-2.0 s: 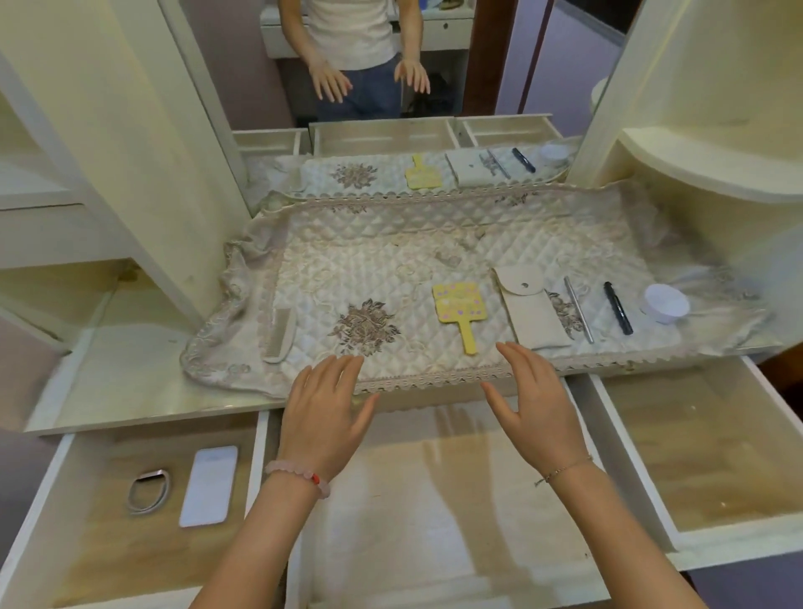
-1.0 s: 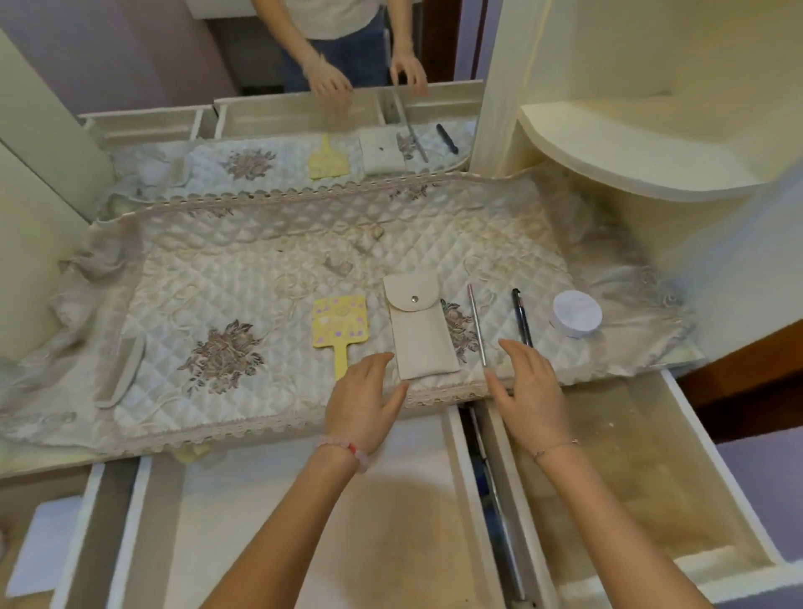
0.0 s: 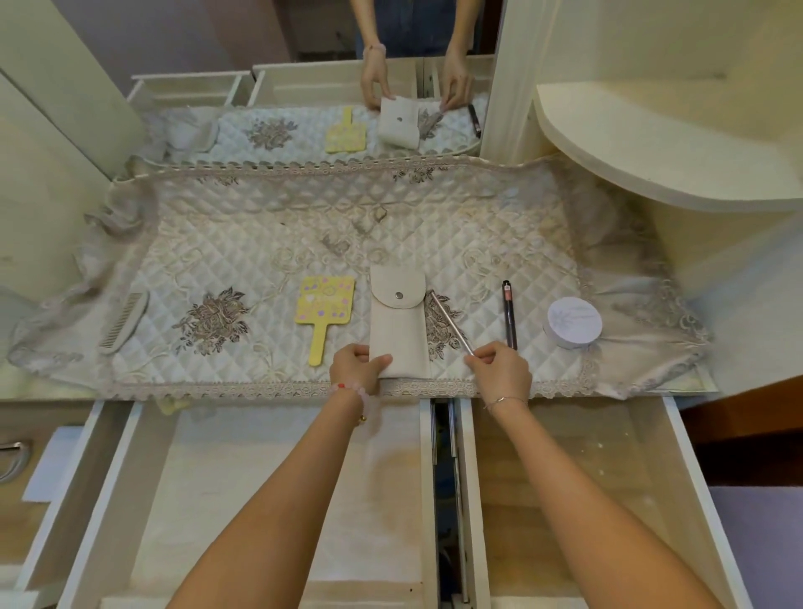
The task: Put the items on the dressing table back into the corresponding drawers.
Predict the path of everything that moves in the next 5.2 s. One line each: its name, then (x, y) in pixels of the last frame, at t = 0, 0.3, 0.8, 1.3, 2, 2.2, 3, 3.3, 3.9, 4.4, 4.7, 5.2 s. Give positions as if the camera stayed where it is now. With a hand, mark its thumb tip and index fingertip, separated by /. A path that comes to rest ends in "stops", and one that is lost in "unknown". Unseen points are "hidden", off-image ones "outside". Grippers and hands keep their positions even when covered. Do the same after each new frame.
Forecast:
cream snap-button pouch: (398, 321) (383, 352) (314, 418) (230, 482) (216, 470) (219, 471) (218, 470) (210, 476) stops
thin silver stick: (452, 324) (451, 329) (398, 399) (304, 462) (283, 461) (285, 468) (288, 471) (288, 479) stops
left hand: (389, 358)/(376, 358) (370, 388)/(361, 384) (290, 463)/(286, 457) (198, 527)/(202, 519) (188, 513)/(189, 504) (191, 516)/(191, 510) (188, 514)/(182, 505) (178, 513)/(172, 481) (186, 471)/(199, 423) (330, 449)/(332, 408) (453, 428)/(437, 392) (518, 346)/(500, 324)
right hand: (468, 355)/(472, 355) (468, 366)/(470, 363) (406, 445)/(405, 447) (310, 505)/(308, 508) (281, 495)/(283, 497) (282, 502)/(285, 500) (281, 509)/(291, 506) (290, 494)/(306, 473) (301, 481)/(334, 434) (469, 474)/(502, 423) (572, 438)/(590, 396) (597, 346)/(603, 325)

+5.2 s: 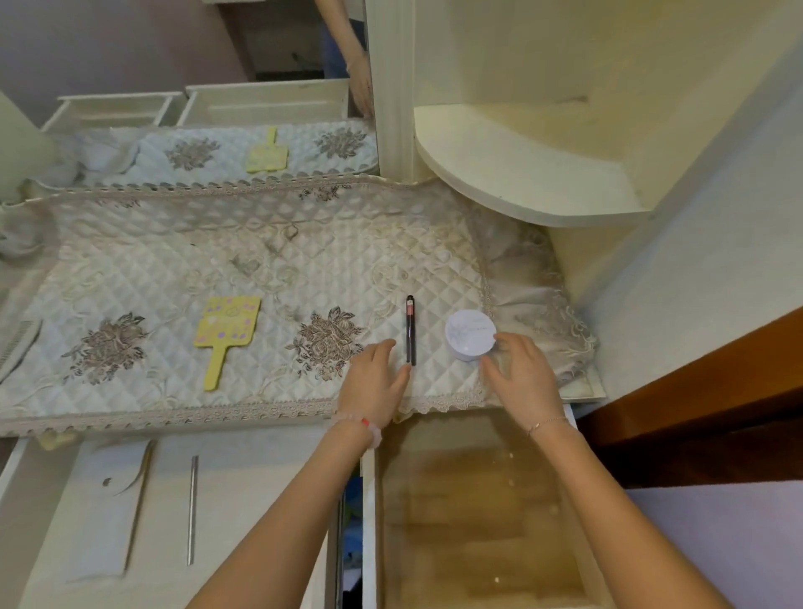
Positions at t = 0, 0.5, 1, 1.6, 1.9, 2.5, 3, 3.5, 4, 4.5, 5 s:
black makeup pencil: (410, 330) (410, 328) (406, 335) (374, 353) (349, 363) (203, 484) (203, 509) (228, 504) (234, 512) (234, 515) (239, 521)
round white jar: (469, 334) (470, 334) (472, 336) (467, 351) (453, 371) (279, 475) (269, 516) (278, 506) (278, 511) (272, 513) (272, 515)
left hand: (407, 361)/(394, 339) (419, 355)/(404, 349) (399, 358)/(394, 358) (363, 380)/(359, 380) (337, 395)/(334, 395) (184, 526)/(182, 526) (189, 544)/(188, 543) (223, 537)/(218, 535) (224, 549)/(221, 546) (224, 550)/(221, 548) (175, 527)/(174, 494)
right hand: (483, 358)/(493, 337) (466, 337)/(495, 336) (470, 339)/(486, 326) (467, 354)/(488, 340) (456, 373)/(480, 351) (287, 479)/(307, 455) (274, 519)/(295, 502) (281, 510)/(306, 495) (283, 518)/(307, 507) (287, 517)/(303, 511) (247, 499)/(273, 451)

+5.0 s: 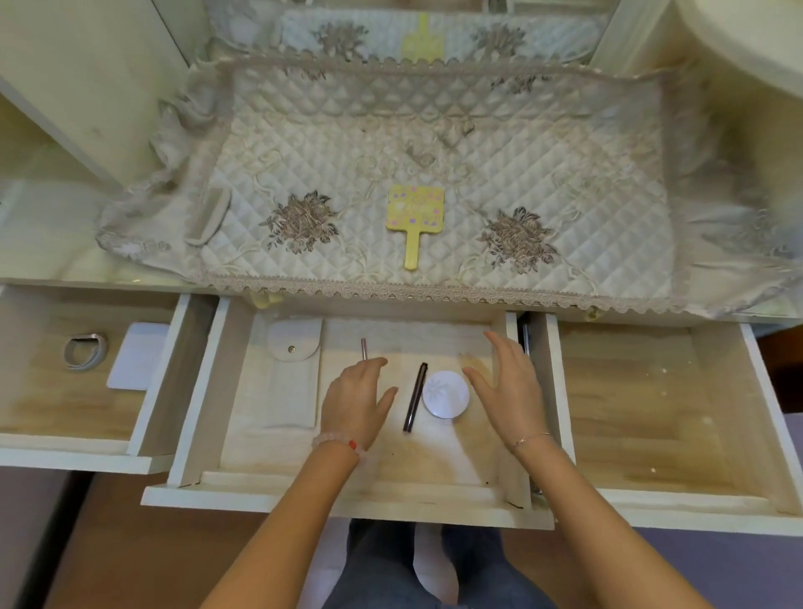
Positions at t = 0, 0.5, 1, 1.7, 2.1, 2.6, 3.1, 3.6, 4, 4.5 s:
cream comb: (208, 216) (208, 216) (208, 216) (212, 213) (215, 210) (318, 225) (499, 303) (609, 365) (607, 383) (589, 391)
yellow hand mirror: (415, 216) (415, 216) (415, 216) (415, 213) (412, 212) (440, 215) (613, 280) (688, 349) (693, 381) (662, 378)
left hand: (392, 384)/(383, 358) (431, 330)/(414, 297) (336, 277)/(323, 254) (211, 223)/(190, 217) (211, 228)/(199, 224) (310, 249)/(316, 244) (494, 331)/(493, 319) (612, 393)/(604, 379) (609, 415)/(600, 401) (588, 420)/(587, 407)
right hand: (467, 365)/(486, 328) (526, 342)/(550, 294) (455, 279)/(477, 235) (400, 249)/(423, 246) (398, 248)/(410, 259) (438, 254)/(435, 259) (622, 324)/(613, 324) (709, 401)/(697, 400) (705, 423)/(696, 423) (666, 421)/(656, 419)

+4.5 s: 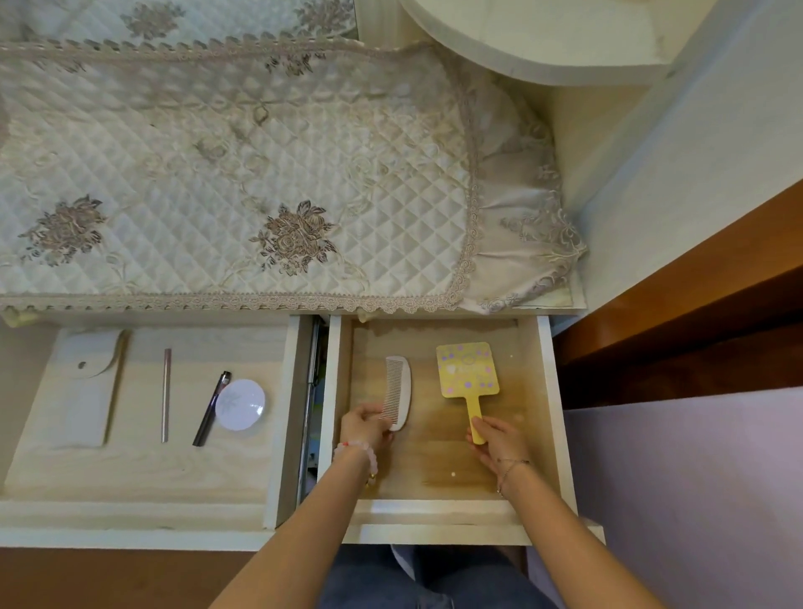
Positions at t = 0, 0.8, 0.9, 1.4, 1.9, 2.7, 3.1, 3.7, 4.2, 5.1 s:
small cream drawer with wooden bottom: (442, 418) (442, 418) (442, 418) (442, 418) (442, 418) (442, 418) (438, 426) (443, 365) (446, 328) (420, 330)
left hand: (388, 424)/(386, 411) (381, 415)/(383, 405) (382, 405)/(382, 391) (374, 400)/(365, 373) (361, 420)/(350, 389) (341, 336)/(350, 295) (340, 336)/(358, 294) (335, 332)/(357, 297) (332, 324)/(357, 296) (286, 331)/(300, 306)
right hand: (471, 422)/(469, 419) (476, 426)/(477, 413) (477, 411)/(479, 396) (483, 396)/(497, 357) (488, 430)/(505, 386) (438, 534)/(493, 525) (405, 526)/(446, 508) (418, 411)/(438, 405) (457, 332)/(449, 337) (389, 343)/(421, 309)

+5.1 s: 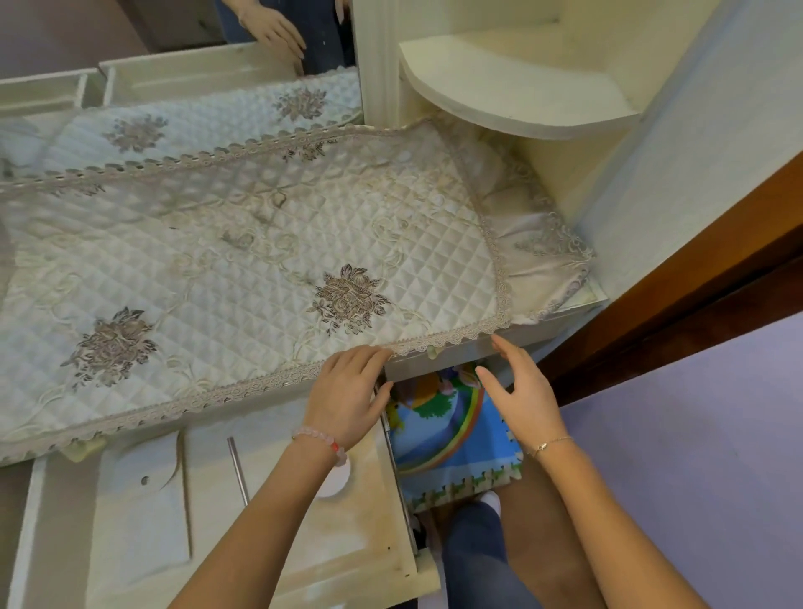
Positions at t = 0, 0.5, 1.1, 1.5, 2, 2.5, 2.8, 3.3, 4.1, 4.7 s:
cream snap-button pouch: (151, 505) (151, 505) (151, 505) (151, 505) (151, 505) (145, 441) hidden hidden hidden hidden
wide cream drawer: (226, 509) (226, 509) (226, 509) (234, 528) (237, 489) (234, 440) (237, 419) stops
left hand: (389, 382)/(386, 357) (310, 466)/(303, 431) outside/(252, 596) outside (258, 577)/(269, 563) (243, 462)/(250, 461) (229, 410)/(243, 421) (242, 413)/(248, 409) (228, 608)/(187, 574) outside
right hand: (479, 367)/(493, 332) (388, 447)/(392, 395) (349, 521)/(330, 470) (347, 497)/(330, 448) (336, 400)/(330, 357) (346, 377)/(344, 337) (344, 380)/(344, 337) (344, 380)/(345, 338) (304, 528)/(282, 457) outside

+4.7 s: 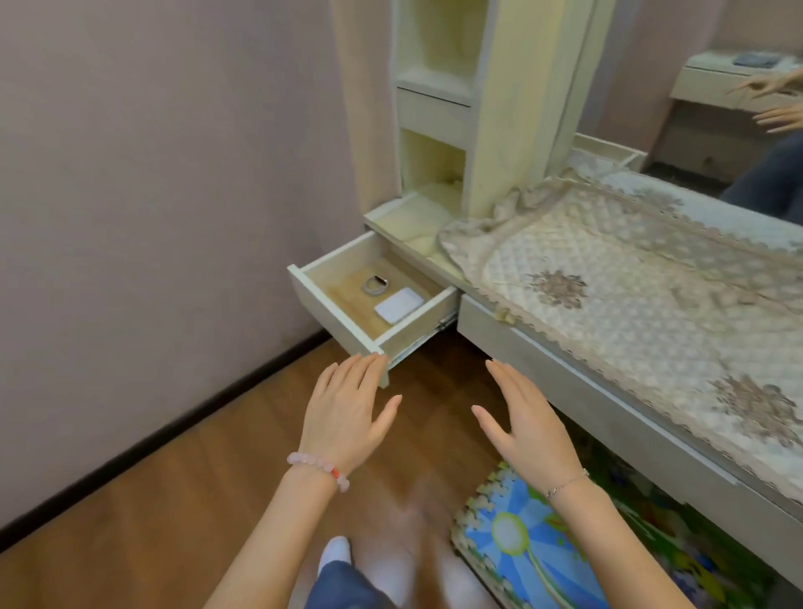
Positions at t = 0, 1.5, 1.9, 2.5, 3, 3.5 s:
small cream drawer with wooden bottom: (373, 299) (373, 299) (373, 299) (373, 299) (375, 293) (401, 283)
left hand: (396, 394)/(381, 365) (346, 221)/(352, 216) (364, 215)/(386, 214) (373, 236)/(396, 226) (367, 237)/(391, 228) (367, 233)/(391, 227)
right hand: (473, 401)/(488, 354) (392, 237)/(415, 222) (387, 249)/(415, 244) (327, 290)/(349, 301) (334, 285)/(352, 298) (390, 260)/(399, 275)

